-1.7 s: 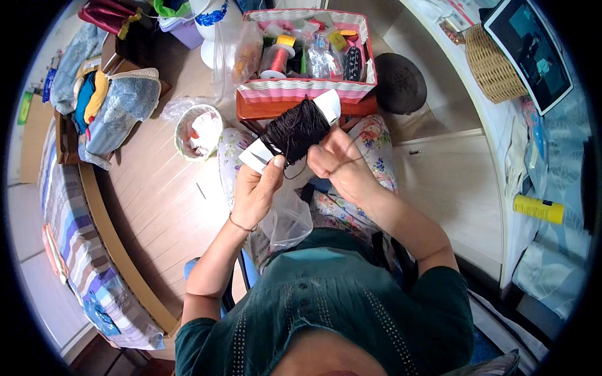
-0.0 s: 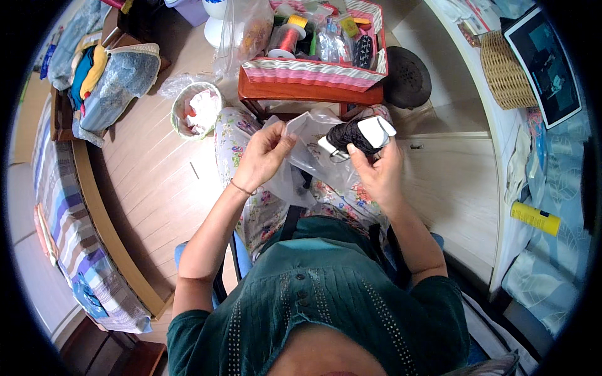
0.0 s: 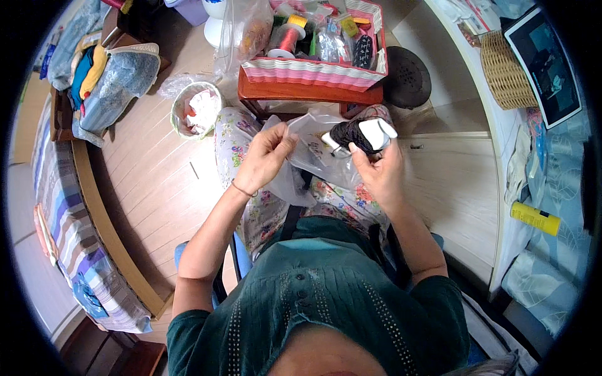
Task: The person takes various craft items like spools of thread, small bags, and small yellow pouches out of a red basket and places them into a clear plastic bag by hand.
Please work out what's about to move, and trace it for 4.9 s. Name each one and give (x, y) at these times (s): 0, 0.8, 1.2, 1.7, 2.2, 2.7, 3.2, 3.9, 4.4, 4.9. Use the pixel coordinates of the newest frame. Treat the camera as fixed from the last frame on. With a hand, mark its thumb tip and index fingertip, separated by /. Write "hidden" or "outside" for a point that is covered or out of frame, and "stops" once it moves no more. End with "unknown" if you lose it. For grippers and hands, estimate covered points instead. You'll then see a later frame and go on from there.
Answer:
black cord wound on a white card: (357, 137) (333, 155) (324, 161) stops
clear zip bag for thread: (320, 150) (327, 165) (330, 161) (331, 162) (327, 161) (327, 165) (330, 173) (332, 175) (329, 173) (307, 175)
frosted plastic bag: (277, 179) (281, 146) (282, 133) (283, 126) (283, 124) (290, 131) (294, 141) (294, 146) (301, 142) (299, 144)
small bead packet with yellow card: (348, 25) (348, 25) (348, 25) (346, 29) (362, 20) (409, 30) (459, 49) (380, 70) (410, 108) (343, 176)
left hand: (296, 137)/(291, 148) (323, 164)/(312, 181) (301, 151)/(296, 172) (304, 156)/(301, 176) (297, 148)/(297, 170) (301, 156)/(298, 175) (305, 161)/(302, 179) (313, 166)/(308, 184) (313, 162)/(309, 181) (287, 145)/(294, 167)
right hand: (351, 148)/(364, 126) (301, 151)/(303, 148) (337, 134)/(332, 135) (346, 36)/(352, 27) outside outside (531, 45)/(412, 2) (426, 48)/(416, 48) (450, 103)/(441, 104) (344, 161)/(348, 155)

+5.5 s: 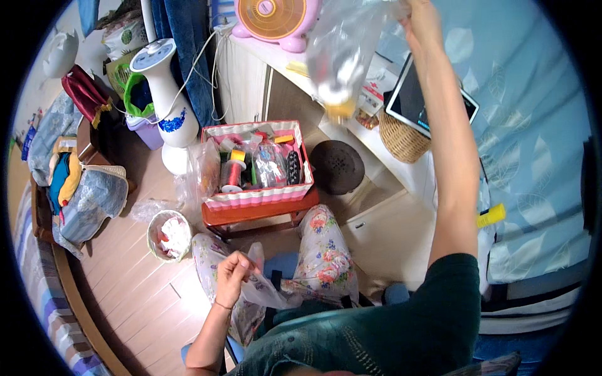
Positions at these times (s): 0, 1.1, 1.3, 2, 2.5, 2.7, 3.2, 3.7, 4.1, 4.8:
frosted plastic bag: (262, 284) (253, 254) (259, 252) (257, 250) (251, 252) (249, 256) (258, 267) (297, 283) (284, 289) (288, 303)
small bead packet with yellow card: hidden (282, 230) (260, 252) hidden hidden hidden hidden hidden hidden hidden
acrylic keychain with white figure picture: hidden hidden hidden hidden (282, 149) (298, 148) (311, 190) (305, 238) (305, 239) (320, 250)
acrylic keychain with blue picture: hidden hidden hidden hidden hidden (293, 154) (298, 199) (287, 247) (285, 256) (266, 269)
left hand: (244, 260)/(248, 270) (212, 247)/(235, 249) (222, 254)/(240, 252) (261, 269)/(255, 264) (229, 267)/(229, 252) (224, 265)/(225, 257) (242, 261)/(242, 253) (283, 270)/(279, 264) (279, 271)/(276, 273) (260, 274)/(269, 282)
right hand: outside (298, 223)/(297, 224) (269, 253)/(272, 252) (269, 159)/(275, 148) (282, 153)/(281, 147) (299, 152)/(291, 145) (318, 199)/(297, 178) (305, 248)/(285, 221) (307, 252)/(288, 230) (337, 221)/(320, 260)

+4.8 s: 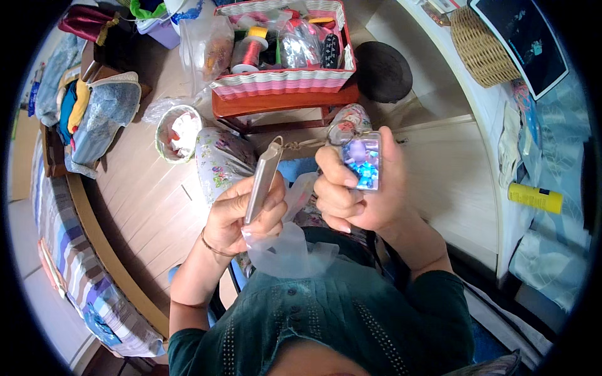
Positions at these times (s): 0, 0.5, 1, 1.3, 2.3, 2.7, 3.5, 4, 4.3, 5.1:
frosted plastic bag: (290, 244) (288, 249) (291, 190) (273, 156) (282, 158) (298, 172) (281, 161) (276, 151) stops
acrylic keychain with white figure picture: (360, 162) (348, 179) (308, 168) (311, 172) (319, 170) (460, 119) hidden hidden hidden hidden
acrylic keychain with blue picture: (263, 181) (261, 177) (300, 175) (305, 177) (315, 176) (453, 123) hidden hidden hidden hidden
left hand: (249, 190)/(266, 203) (253, 180)/(264, 205) (289, 181)/(286, 181) (292, 182)/(287, 177) (302, 193)/(295, 189) (297, 186)/(290, 190) (298, 181)/(290, 183) (290, 176)/(283, 180) (280, 168)/(272, 175) (279, 168)/(272, 173)
right hand: (397, 118)/(357, 179) (366, 126)/(333, 212) (313, 174)/(299, 155) (322, 164)/(323, 175) (322, 139)/(308, 143) (500, 108)/(480, 92) (456, 58)/(454, 43) (311, 38)/(318, 31) (313, 41)/(315, 37) (321, 22)/(322, 19)

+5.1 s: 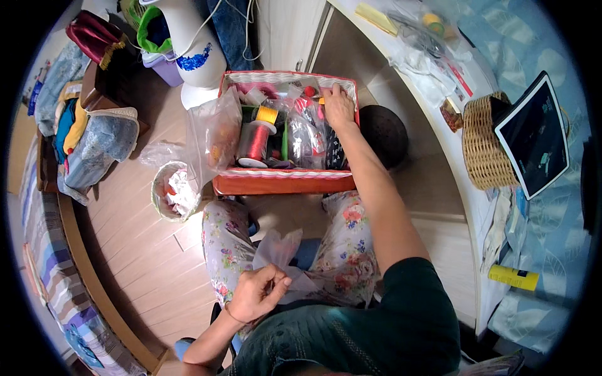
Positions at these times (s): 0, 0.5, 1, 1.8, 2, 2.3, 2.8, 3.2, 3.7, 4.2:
frosted plastic bag: (282, 260) (285, 268) (290, 263) (257, 267) (254, 265) (255, 269) (257, 272) (257, 271) (260, 266) (268, 269)
yellow fabric pouch: (324, 100) (332, 100) (372, 194) (344, 235) (328, 236) (306, 244) (170, 166) (320, 121) (312, 141) (300, 172)
clear zip bag with orange trinkets: (217, 132) (217, 132) (217, 132) (217, 132) (217, 132) (217, 132) (217, 132) (217, 132) (225, 134) (267, 100)
left hand: (287, 280)/(280, 283) (280, 277)/(271, 274) (282, 279)/(275, 272) (214, 246)/(216, 248) (212, 244)/(216, 246) (220, 251)/(222, 249) (232, 256)/(232, 249) (235, 260)/(226, 242) (244, 266)/(247, 246) (251, 268)/(258, 251)
right hand: (328, 99)/(330, 95) (341, 96)/(338, 96) (374, 178)/(372, 165) (368, 230)/(362, 237) (347, 243)/(347, 238) (318, 245)/(321, 219) (192, 134)/(181, 129) (313, 121)/(315, 110) (227, 144)/(223, 136) (306, 63)/(312, 60)

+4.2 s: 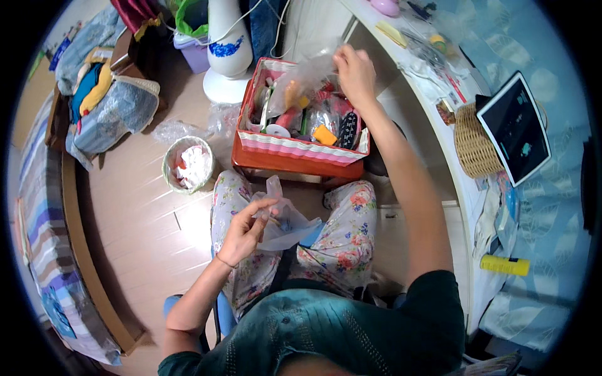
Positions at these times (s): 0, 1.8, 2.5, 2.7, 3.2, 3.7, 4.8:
frosted plastic bag: (282, 221) (294, 228) (292, 228) (293, 228) (292, 233) (290, 233) (294, 229)
clear zip bag with orange trinkets: (301, 83) (338, 124) (326, 131) (327, 130) (323, 131) (331, 121) (324, 132)
right hand: (338, 57)/(342, 56) (318, 122)/(324, 126) (321, 141)/(321, 135) (321, 133)/(322, 125) (318, 134)/(318, 130) (313, 129)/(323, 111) (312, 128)/(316, 127)

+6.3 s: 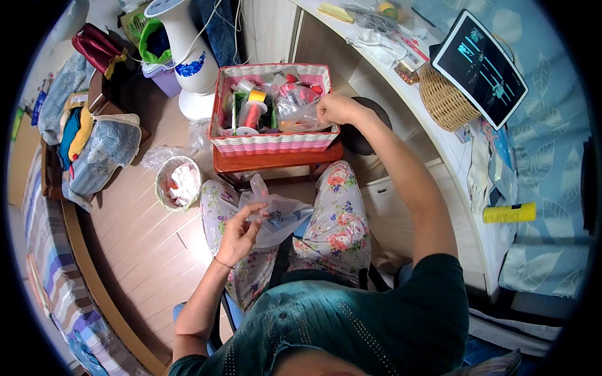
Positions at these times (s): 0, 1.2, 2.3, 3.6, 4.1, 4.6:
frosted plastic bag: (275, 214) (274, 215) (276, 215) (280, 263) (268, 224) (281, 223)
clear zip bag with orange trinkets: (303, 118) (309, 122) (290, 136) stops
yellow pouch with red cord and pendant: hidden (317, 121) (338, 23) (322, 98) (322, 166) (276, 187)
left hand: (260, 220)/(264, 206) (260, 221)/(265, 207) (261, 221)/(266, 209) (254, 215)/(284, 207) (264, 215)/(269, 193) (268, 215)/(265, 186)
right hand: (324, 120)/(320, 116) (336, 114)/(343, 108) outside (344, 24)/(323, 31) (349, 71)/(312, 81) (305, 115)/(289, 132)

